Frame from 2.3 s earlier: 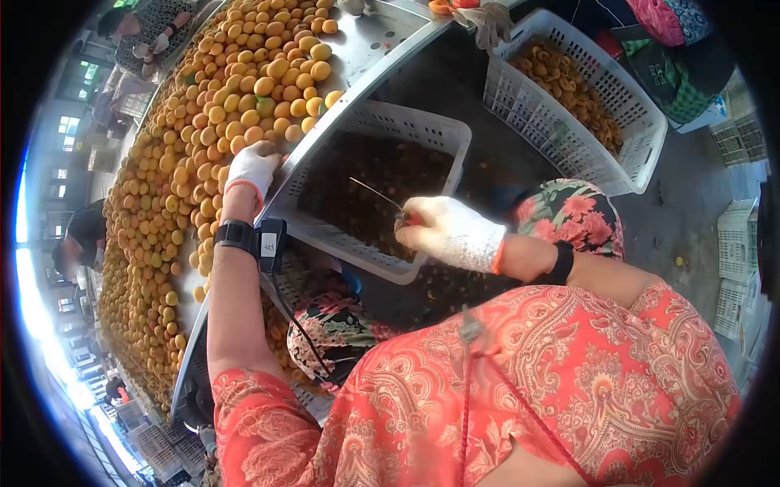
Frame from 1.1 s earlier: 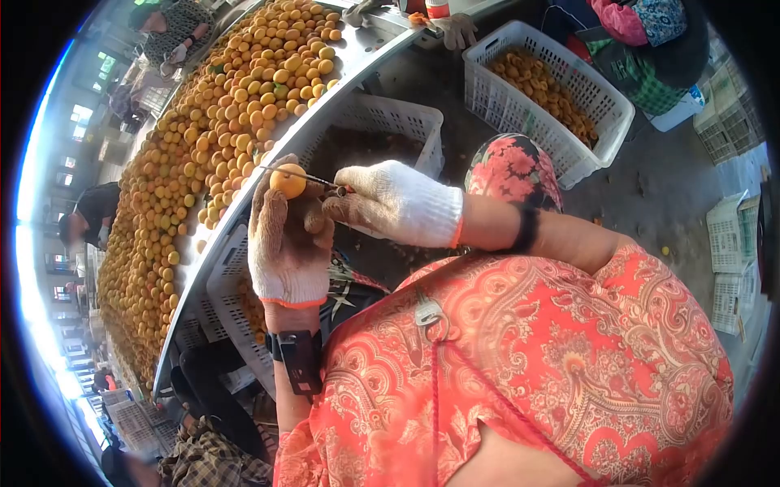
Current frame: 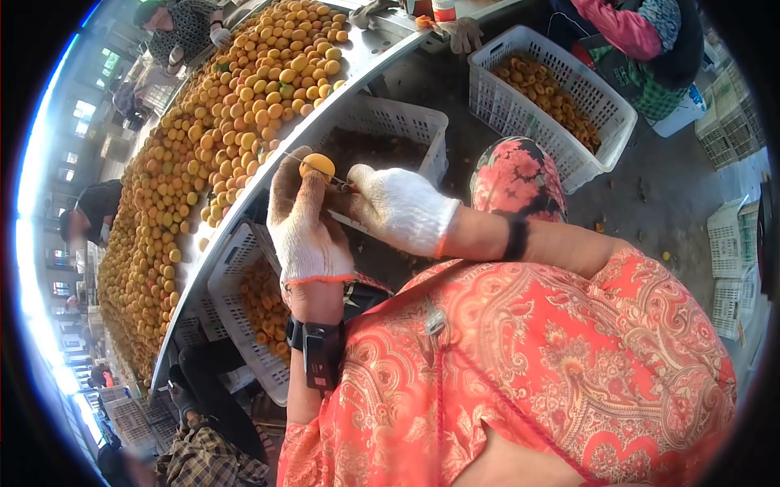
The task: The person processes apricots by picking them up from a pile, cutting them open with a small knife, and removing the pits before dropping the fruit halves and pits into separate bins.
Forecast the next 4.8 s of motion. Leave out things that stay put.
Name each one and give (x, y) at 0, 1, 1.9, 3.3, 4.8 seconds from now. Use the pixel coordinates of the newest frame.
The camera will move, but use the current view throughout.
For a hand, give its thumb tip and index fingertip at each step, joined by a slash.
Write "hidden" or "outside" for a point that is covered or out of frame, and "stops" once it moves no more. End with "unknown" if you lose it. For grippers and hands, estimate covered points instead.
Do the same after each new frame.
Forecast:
small red-handled knife: (340, 184) (343, 185) (353, 165) (356, 128) (300, 229)
small orange apricot: (317, 169) (314, 168) (338, 155) (343, 167) hidden
left hand: (313, 173)/(309, 153) (307, 171)/(307, 158) (326, 157)/(341, 151) (333, 167)/(357, 164) (303, 218)/(351, 193)
right hand: (344, 203)/(358, 194) (348, 207)/(367, 197) (357, 185)/(364, 184) (348, 154)/(366, 146) (311, 244)/(323, 217)

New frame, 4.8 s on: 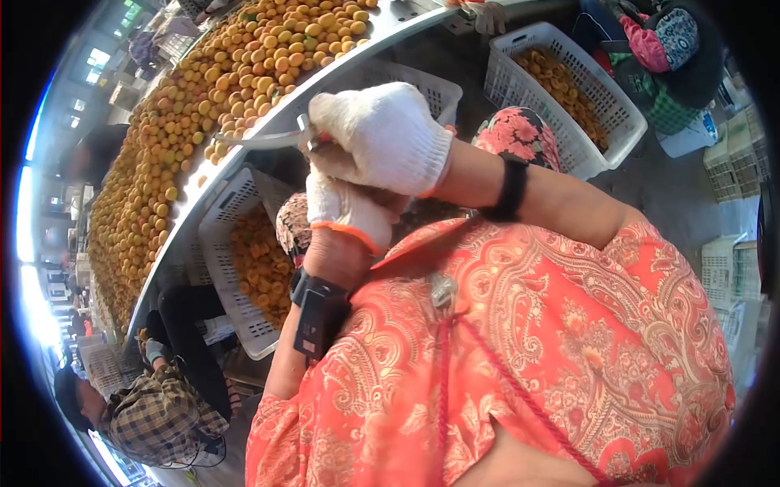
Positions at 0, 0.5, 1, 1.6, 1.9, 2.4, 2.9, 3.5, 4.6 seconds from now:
small red-handled knife: (306, 131) (343, 86) outside (402, 22) (426, 13) (457, 19) (344, 112) (343, 116) (364, 100)
small orange apricot: hidden (337, 151) (376, 139) (374, 154) (379, 152) (350, 141) (333, 148) (345, 161) (314, 153)
left hand: (310, 131)/(358, 121) (295, 113)/(347, 111) (354, 108)/(386, 122) (385, 140)/(380, 129) (393, 137)/(393, 130) (362, 119)/(371, 117) (305, 114)/(341, 127) (323, 113)/(344, 128) (274, 130)/(318, 120)
right hand: (313, 147)/(329, 125) (322, 107)/(344, 95) outside/(370, 10) (337, 32)/(352, 65) (382, 12)/(385, 46) (432, 14)/(432, 42) (359, 128)/(341, 111) (354, 127)/(353, 112) (361, 122)/(376, 118)

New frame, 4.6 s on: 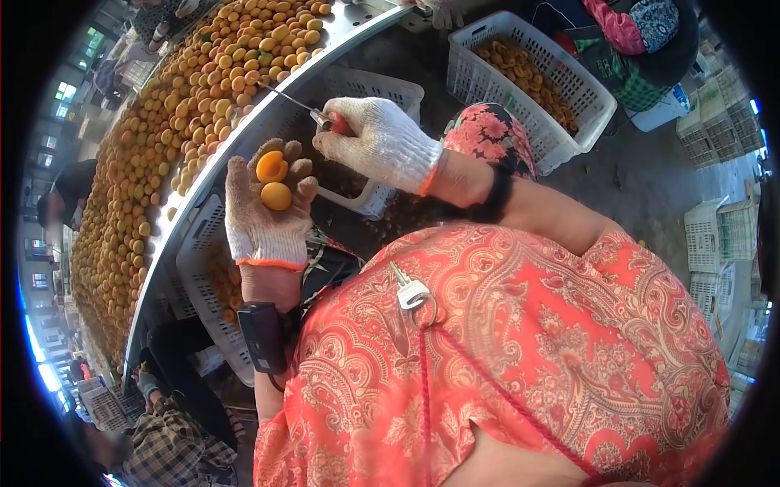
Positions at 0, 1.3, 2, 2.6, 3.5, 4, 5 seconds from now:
small red-handled knife: (319, 118) (361, 131) (362, 102) (341, 80) (295, 117) (291, 140) (296, 152)
yellow-orange apricot: hidden hidden hidden (228, 82) (246, 104) (243, 116) (236, 118)
left hand: (230, 161)/(275, 144) (173, 306)/(178, 298) (212, 111)/(209, 109) (222, 83)/(225, 74) (249, 114)/(241, 75) (244, 126)/(224, 82) (233, 127)/(208, 83)
right hand: (318, 143)/(335, 136) (352, 153)/(363, 153) (355, 116)/(366, 118) (337, 93)/(349, 96) (299, 141)/(317, 138) (291, 167)/(312, 161) (291, 180)/(318, 174)

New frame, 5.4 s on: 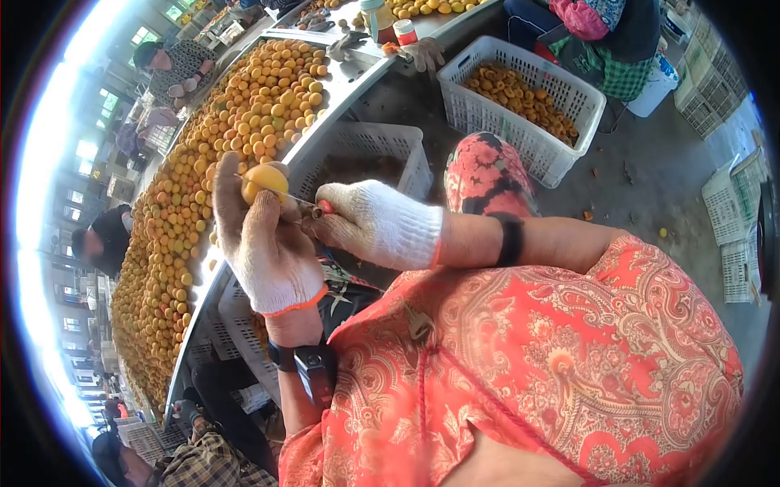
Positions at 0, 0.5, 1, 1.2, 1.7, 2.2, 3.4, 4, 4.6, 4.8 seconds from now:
small red-handled knife: (311, 206) (317, 200) (318, 201) (314, 191) (321, 186) (320, 189) (328, 188) (324, 188) (329, 189) (332, 188)
yellow-orange apricot: (264, 186) (274, 179) (273, 178) (282, 174) (284, 171) (290, 176) (299, 173) (291, 173) (297, 177) (299, 176)
left hand: (265, 197)/(244, 158) (268, 186)/(248, 155) (253, 180)/(274, 161) (254, 177)/(284, 163) (272, 169)/(290, 161) (273, 179)/(288, 172) (299, 174)/(298, 159) (285, 175)/(293, 164) (266, 174)/(298, 165) (271, 172)/(301, 164)
right hand: (310, 229)/(331, 222) (319, 218)/(334, 219) (324, 221)/(331, 217) (317, 210)/(323, 211) (322, 203)/(332, 209) (316, 209)/(327, 210) (324, 206)/(337, 208) (322, 206)/(335, 208) (321, 208)/(340, 210) (327, 205)/(338, 208)

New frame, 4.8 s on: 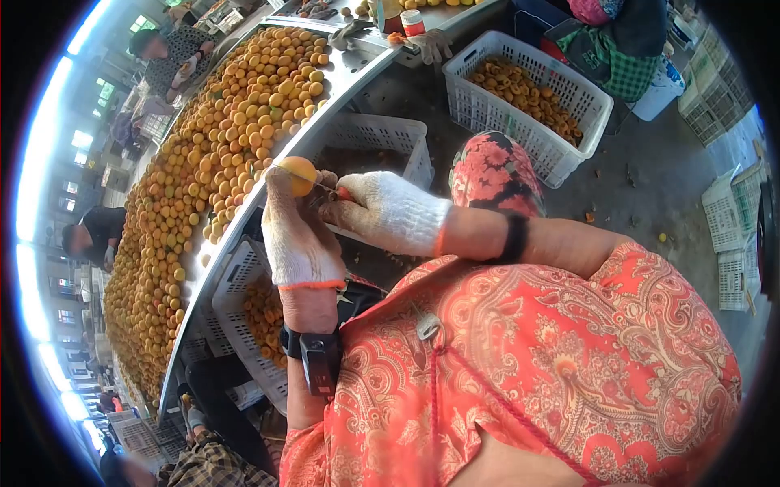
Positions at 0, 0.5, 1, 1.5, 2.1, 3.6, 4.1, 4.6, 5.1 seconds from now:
yellow-orange apricot: (296, 177) (301, 175) (309, 176) (312, 178) (313, 180) (316, 184) (316, 185) (313, 180) (304, 178)
left hand: (265, 172)/(298, 163) (280, 172)/(301, 162) (283, 170)/(308, 170) (289, 175)/(312, 174) (293, 174)/(313, 173) (295, 177)/(315, 177) (295, 178)/(314, 177) (284, 180)/(318, 177) (283, 180)/(311, 169)

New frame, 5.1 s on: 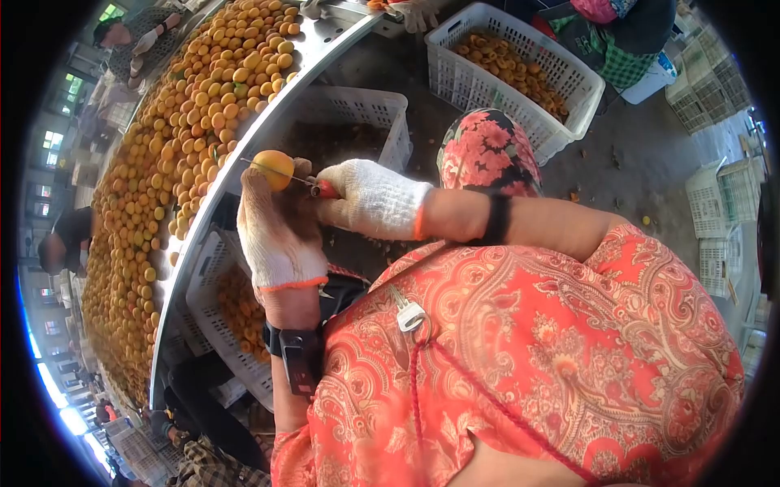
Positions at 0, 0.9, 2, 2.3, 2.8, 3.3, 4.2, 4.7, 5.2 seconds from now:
small red-handled knife: (310, 184) (315, 205) (262, 306) (166, 250) (224, 146) (323, 83) (314, 68) (308, 42) (308, 106)
yellow-orange apricot: (272, 170) (255, 189) (185, 315) (200, 293) (259, 192) (278, 162) (298, 134) (310, 136) (313, 137)
left hand: (247, 176)/(280, 158) (219, 198)/(257, 175) (157, 330)/(181, 295) (201, 314)/(199, 262) (224, 182)/(261, 169) (311, 103)/(339, 107) (293, 124)/(314, 125) (292, 121)/(321, 115) (297, 121)/(317, 120)
right hand: (311, 212)/(322, 211) (307, 238)/(328, 232) (257, 342)/(283, 326) (161, 291)/(195, 264) (209, 176)/(252, 166) (316, 97)/(330, 98) (300, 90)/(309, 99) (285, 61)/(296, 76) (316, 116)/(324, 107)

